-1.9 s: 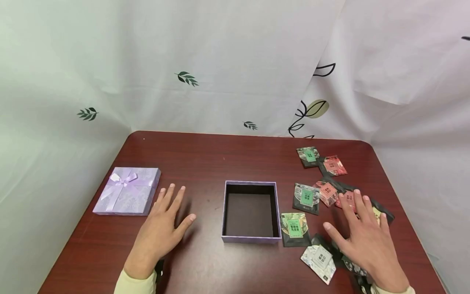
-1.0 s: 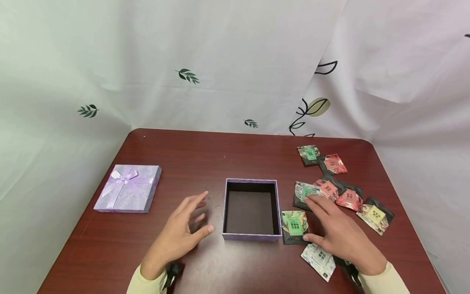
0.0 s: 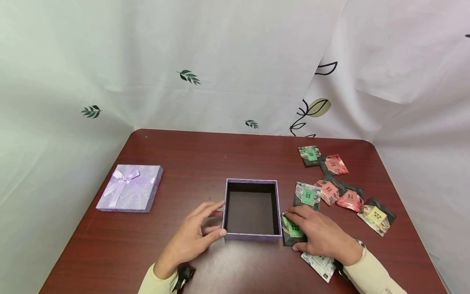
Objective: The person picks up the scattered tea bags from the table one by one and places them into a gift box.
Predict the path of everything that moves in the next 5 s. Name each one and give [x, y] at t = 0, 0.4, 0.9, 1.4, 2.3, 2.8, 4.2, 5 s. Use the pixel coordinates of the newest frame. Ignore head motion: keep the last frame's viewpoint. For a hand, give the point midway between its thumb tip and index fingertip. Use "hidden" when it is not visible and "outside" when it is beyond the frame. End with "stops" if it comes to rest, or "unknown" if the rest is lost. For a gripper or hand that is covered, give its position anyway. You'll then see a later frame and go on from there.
light green tea bag: [294, 229] [294, 229] [296, 224] [303, 209] [265, 201] [246, 202] [236, 208] [240, 209]
right hand: [287, 233] [288, 234] [289, 228] [297, 213] [258, 204] [240, 207] [231, 214] [281, 187]

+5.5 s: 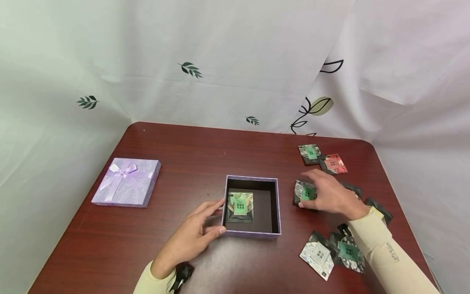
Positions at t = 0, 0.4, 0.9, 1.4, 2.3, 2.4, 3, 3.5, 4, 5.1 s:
green and grey tea bag: [305, 194] [304, 194] [304, 193] [303, 189] [273, 185] [267, 187] [238, 200] [235, 206] [235, 206] [239, 207]
right hand: [299, 190] [300, 194] [299, 195] [297, 190] [265, 187] [259, 188] [232, 203] [229, 209] [228, 211] [251, 188]

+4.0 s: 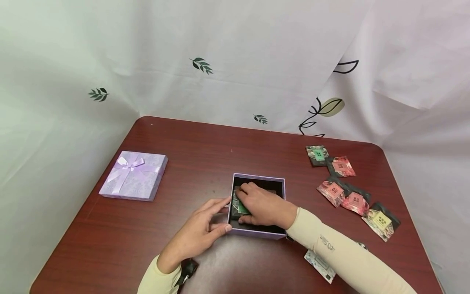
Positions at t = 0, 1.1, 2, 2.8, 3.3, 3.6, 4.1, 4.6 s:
salmon pink tea bag: [333, 192] [333, 192] [333, 192] [331, 189] [330, 189] [331, 187] [328, 184] [318, 181]
right hand: [233, 210] [259, 187] [322, 178] [331, 188] [331, 189] [332, 188] [328, 184] [317, 182]

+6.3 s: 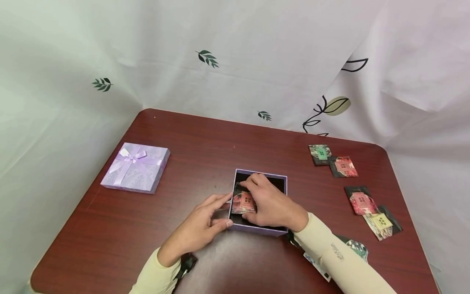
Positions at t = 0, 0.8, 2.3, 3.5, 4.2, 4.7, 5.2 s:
white tea bag: [316, 266] [316, 266] [316, 266] [321, 253] [323, 248] [328, 222] [303, 204]
right hand: [239, 203] [237, 201] [315, 227] [314, 254] [316, 248] [319, 220] [293, 201]

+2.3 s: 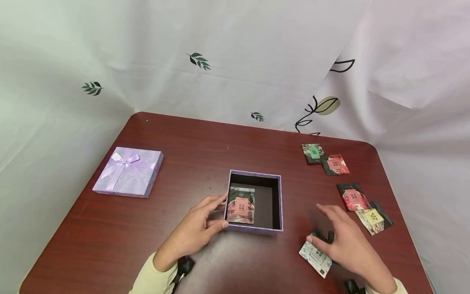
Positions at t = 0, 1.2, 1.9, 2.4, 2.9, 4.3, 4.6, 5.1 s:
white tea bag: [316, 256] [315, 249] [317, 244] [320, 217] [296, 201] [239, 204] [238, 206] [236, 209]
right hand: [309, 225] [309, 251] [311, 246] [313, 217] [287, 200] [234, 206] [231, 209] [229, 211]

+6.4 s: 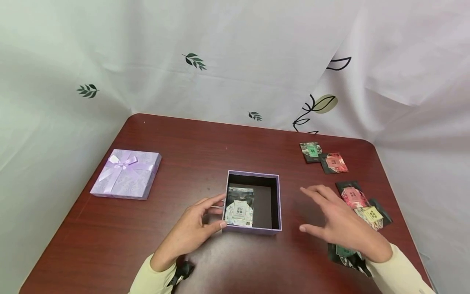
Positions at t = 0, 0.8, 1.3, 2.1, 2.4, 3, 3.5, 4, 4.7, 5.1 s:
dark green tea bag: [344, 254] [344, 254] [346, 249] [345, 251] [344, 253] [343, 244] [336, 225] [325, 217] [286, 204] [258, 201]
right hand: [298, 210] [336, 245] [337, 250] [336, 256] [336, 258] [333, 245] [328, 224] [315, 212] [280, 198] [256, 197]

